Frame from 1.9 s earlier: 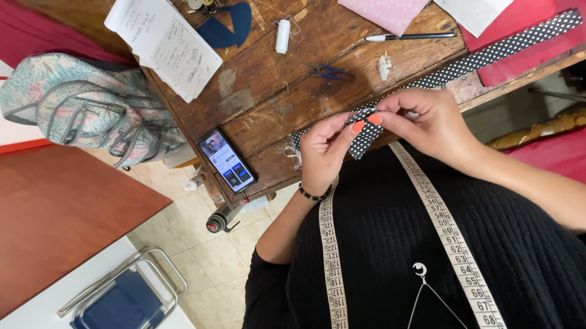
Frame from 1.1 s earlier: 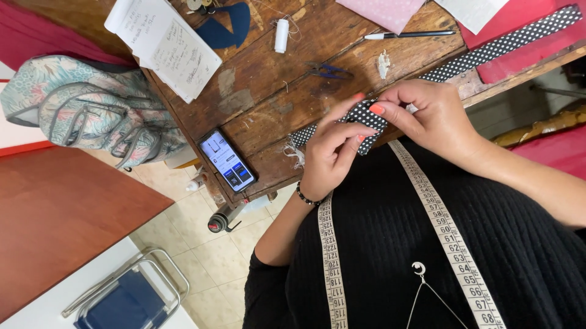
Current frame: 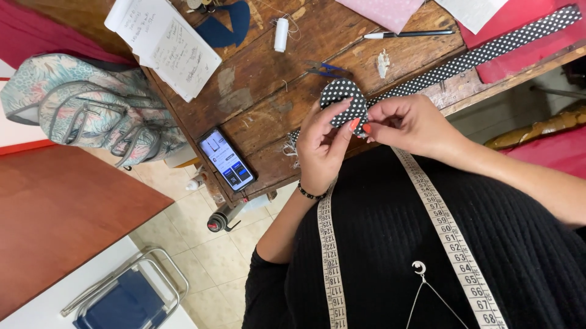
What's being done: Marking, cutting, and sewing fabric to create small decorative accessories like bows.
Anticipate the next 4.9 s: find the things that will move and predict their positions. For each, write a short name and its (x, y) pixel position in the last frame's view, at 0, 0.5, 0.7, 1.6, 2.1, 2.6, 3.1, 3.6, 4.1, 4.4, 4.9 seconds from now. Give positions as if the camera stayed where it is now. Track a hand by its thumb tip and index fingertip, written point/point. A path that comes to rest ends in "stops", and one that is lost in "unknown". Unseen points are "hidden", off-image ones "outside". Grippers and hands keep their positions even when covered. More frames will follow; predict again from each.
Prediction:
short black polka-dot fabric piece: (345, 101) (348, 105) (348, 105) (298, 129) (285, 172) (275, 185) (281, 165) (418, 79) (400, 62) (398, 67) (410, 63)
left hand: (350, 122)/(345, 101) (352, 123)/(352, 105) (349, 123)/(349, 102) (311, 141)/(283, 122) (295, 178)/(271, 163) (283, 192)/(264, 176) (289, 171)/(272, 151) (425, 88)/(404, 63) (407, 70)/(385, 56) (406, 75)/(389, 57) (418, 69)/(395, 56)
right hand: (363, 131)/(362, 130) (366, 133)/(367, 137) (361, 135)/(368, 139) (334, 144)/(335, 144) (263, 149)/(246, 141) (242, 147)/(222, 140) (281, 135)/(264, 121) (560, 65)/(545, 59) (556, 99)/(552, 83) (552, 59)/(548, 43) (527, 53)/(517, 35)

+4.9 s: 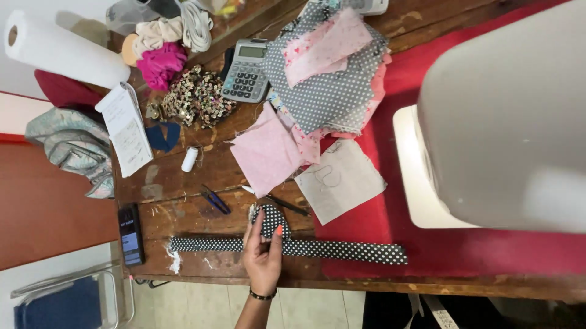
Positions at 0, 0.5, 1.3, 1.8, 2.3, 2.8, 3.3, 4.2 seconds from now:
short black polka-dot fabric piece: (272, 222) (266, 217) (270, 222) (270, 215) (347, 209) (385, 200) (417, 244) (426, 211)
silver metal scissors: outside outside outside outside outside (551, 181) (571, 178) outside
left hand: (278, 230)/(260, 211) (274, 231)/(253, 211) (277, 231)/(254, 211) (277, 224)/(257, 206) (348, 220)/(344, 197) (389, 211)/(395, 193) (413, 248)/(429, 247) (422, 215)/(440, 208)
right hand: (463, 239)/(460, 216) (492, 249)/(493, 223) unknown

